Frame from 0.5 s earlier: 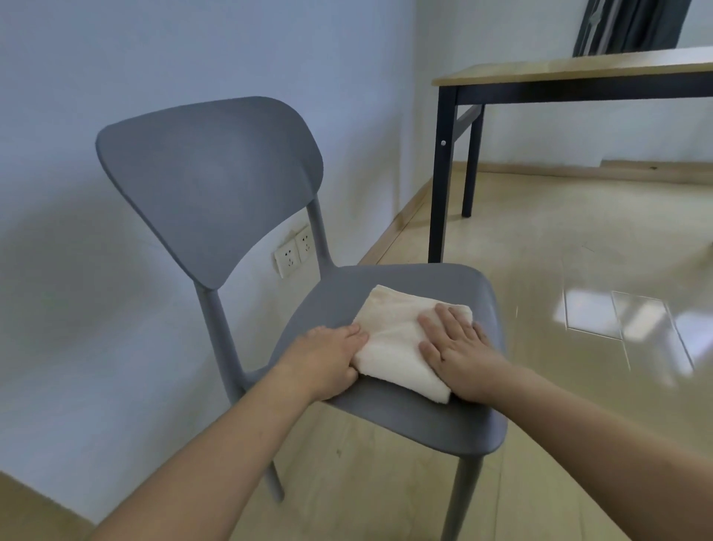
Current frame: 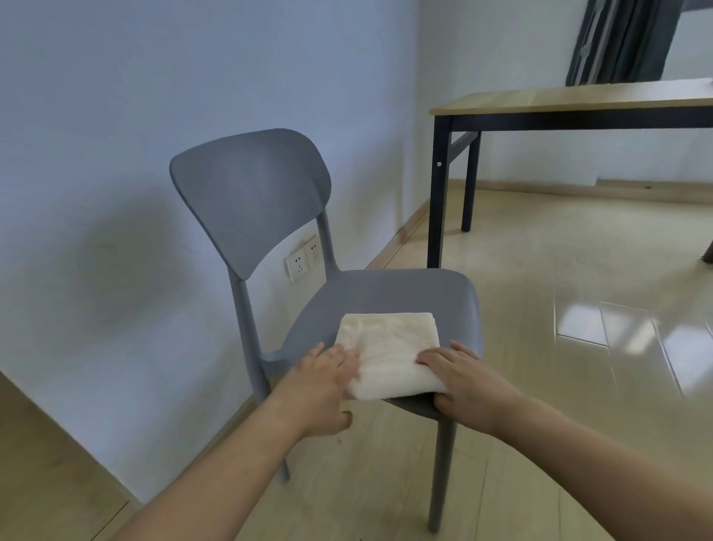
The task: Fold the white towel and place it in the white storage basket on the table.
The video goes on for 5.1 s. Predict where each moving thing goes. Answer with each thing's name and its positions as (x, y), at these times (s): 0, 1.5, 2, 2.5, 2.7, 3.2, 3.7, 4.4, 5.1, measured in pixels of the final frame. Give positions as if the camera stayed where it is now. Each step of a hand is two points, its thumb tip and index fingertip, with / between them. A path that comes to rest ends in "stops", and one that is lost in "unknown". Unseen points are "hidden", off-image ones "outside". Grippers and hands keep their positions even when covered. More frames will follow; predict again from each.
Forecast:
white towel: (388, 355) (393, 338) (426, 317) (463, 228) (503, 109) outside outside outside outside
left hand: (348, 408)/(359, 360) (352, 326)/(360, 330) (406, 267)/(394, 295) (438, 193)/(436, 210) (472, 71)/(465, 92) outside outside outside outside
right hand: (428, 387)/(411, 362) (434, 319)/(428, 326) (451, 268)/(454, 300) (484, 209)/(486, 218) (533, 92)/(533, 103) outside outside outside outside

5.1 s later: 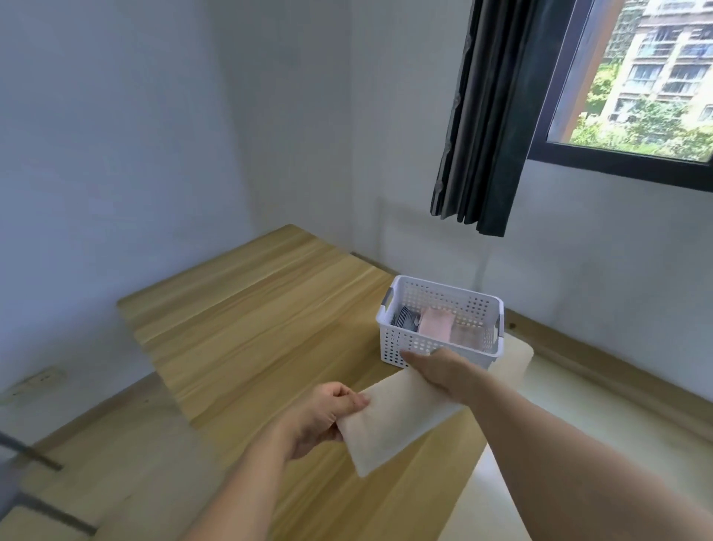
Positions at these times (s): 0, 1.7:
white towel: (399, 418) (473, 344)
left hand: (371, 399)/(362, 405) (457, 339)/(446, 344)
right hand: (394, 345)/(412, 365) (470, 312)/(464, 315)

